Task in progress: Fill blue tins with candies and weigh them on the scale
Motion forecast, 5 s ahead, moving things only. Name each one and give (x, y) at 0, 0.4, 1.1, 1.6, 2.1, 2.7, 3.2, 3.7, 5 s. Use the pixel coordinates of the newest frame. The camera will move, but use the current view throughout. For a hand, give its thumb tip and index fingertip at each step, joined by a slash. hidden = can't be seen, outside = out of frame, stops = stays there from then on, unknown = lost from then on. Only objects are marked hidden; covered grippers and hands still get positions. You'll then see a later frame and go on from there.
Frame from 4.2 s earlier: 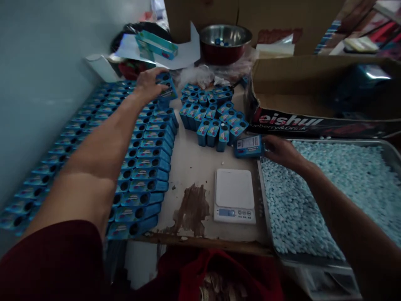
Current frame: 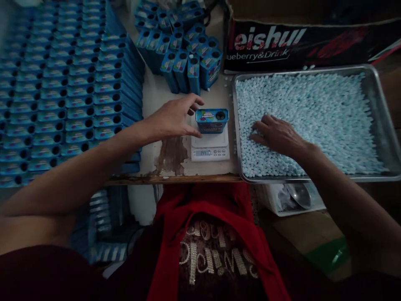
blue candy tin: (212, 120) (220, 117) (260, 115) (209, 120) stops
handful of pale candies: hidden (296, 112) (317, 99) (290, 123) (255, 108) (248, 107) (260, 105) (270, 104) hidden
left hand: (204, 138)/(203, 106) (226, 127)/(220, 110) (264, 124)/(262, 109) (214, 127)/(207, 108) (167, 120)/(155, 95) (193, 129)/(185, 94) (202, 136)/(199, 107) (194, 128)/(191, 98) (208, 130)/(210, 107)
right hand: (249, 136)/(252, 130) (296, 97)/(290, 106) (358, 67)/(304, 87) (288, 108)/(283, 120) (245, 91)/(249, 103) (236, 90)/(241, 97) (210, 99)/(220, 110) (262, 95)/(266, 97) (211, 114)/(211, 114)

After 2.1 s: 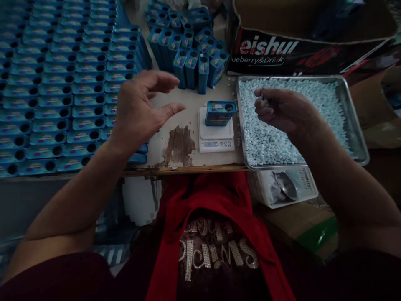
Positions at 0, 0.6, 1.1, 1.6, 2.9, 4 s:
blue candy tin: (220, 113) (220, 113) (220, 113) (220, 113) (218, 112) (131, 22)
handful of pale candies: (262, 101) (257, 99) (265, 100) (270, 101) hidden hidden
left hand: (198, 103)/(181, 83) (210, 117)/(202, 86) (212, 127)/(209, 101) (206, 119)/(203, 92) (218, 122)/(220, 101) (140, 22)/(137, 17)
right hand: (255, 85)/(256, 97) (249, 85)/(251, 91) (226, 91)/(234, 101) (264, 92)/(268, 94) (225, 105)/(224, 105) (209, 75)/(210, 78)

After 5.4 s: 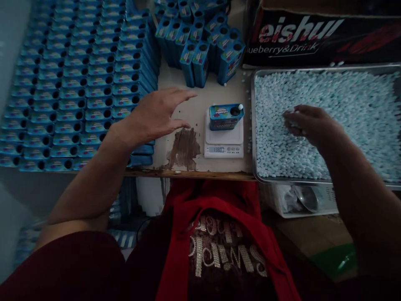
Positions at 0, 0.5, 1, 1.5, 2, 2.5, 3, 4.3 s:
blue candy tin: (225, 117) (237, 109) (288, 113) (263, 111) (227, 121) stops
handful of pale candies: hidden (312, 112) (327, 109) (339, 111) hidden hidden hidden hidden
left hand: (197, 127)/(199, 96) (242, 117)/(232, 103) (279, 122)/(288, 104) (265, 121)/(255, 102) (224, 133)/(212, 104) (180, 130)/(172, 110) (207, 128)/(195, 100) (208, 117)/(205, 99)

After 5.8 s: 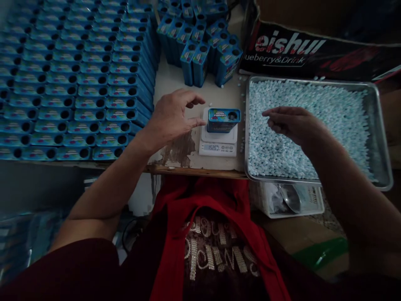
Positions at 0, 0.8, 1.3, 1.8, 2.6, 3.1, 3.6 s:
blue candy tin: (223, 120) (219, 101) outside (146, 3) hidden hidden hidden
blue candy tin: (200, 65) (200, 65) (201, 64) (220, 98) (222, 114) (222, 114) (224, 110)
handful of pale candies: hidden hidden hidden hidden hidden (304, 124) (296, 106)
left hand: (204, 123)/(205, 106) (214, 102)/(221, 91) outside (165, 3)/outside (171, 133)/(181, 117) (211, 132)/(203, 96) (224, 122)/(222, 99)
right hand: (264, 113)/(264, 113) (237, 74)/(235, 72) (213, 58)/(210, 67) (228, 102)/(228, 103) (270, 139)/(268, 132) (300, 115)/(303, 119) (304, 81)/(283, 96)

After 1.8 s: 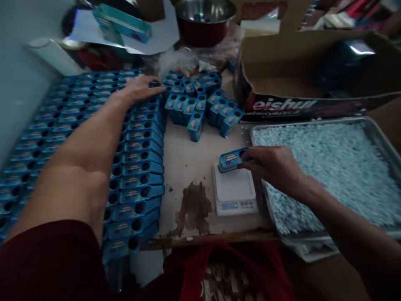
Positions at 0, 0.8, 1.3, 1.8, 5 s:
blue candy tin: (232, 161) (238, 177) (238, 177) (239, 172) hidden
handful of pale candies: hidden hidden (324, 175) (309, 158) hidden
left hand: (171, 86)/(156, 80) (191, 212)/(196, 184) (228, 193)/(216, 161) (239, 179)/(234, 160) unknown
right hand: (240, 162)/(240, 162) (287, 183)/(283, 175) (316, 166)/(321, 169) (312, 138)/(292, 148) (271, 153)/(264, 147)

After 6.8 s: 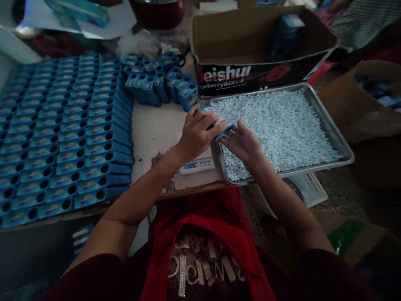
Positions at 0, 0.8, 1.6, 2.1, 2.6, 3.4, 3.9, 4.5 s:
blue candy tin: (216, 125) (194, 131) (176, 141) (176, 141) (185, 111) (112, 61) hidden hidden
blue candy tin: (162, 88) (162, 88) (162, 88) (162, 88) (162, 88) (160, 86) (180, 127) (187, 137)
left hand: (214, 128)/(224, 126) (200, 134)/(191, 125) (119, 133)/(108, 121) (145, 129)/(133, 113) (184, 112)/(186, 102) (125, 60)/(124, 58) (62, 47)/(46, 35) (144, 152)/(146, 129)
right hand: (238, 111)/(227, 124) (249, 125)/(250, 119) (240, 135)/(240, 132) (241, 129)/(243, 126) (229, 114)/(228, 104) (158, 85)/(159, 88) (184, 123)/(189, 125) (244, 153)/(239, 139)

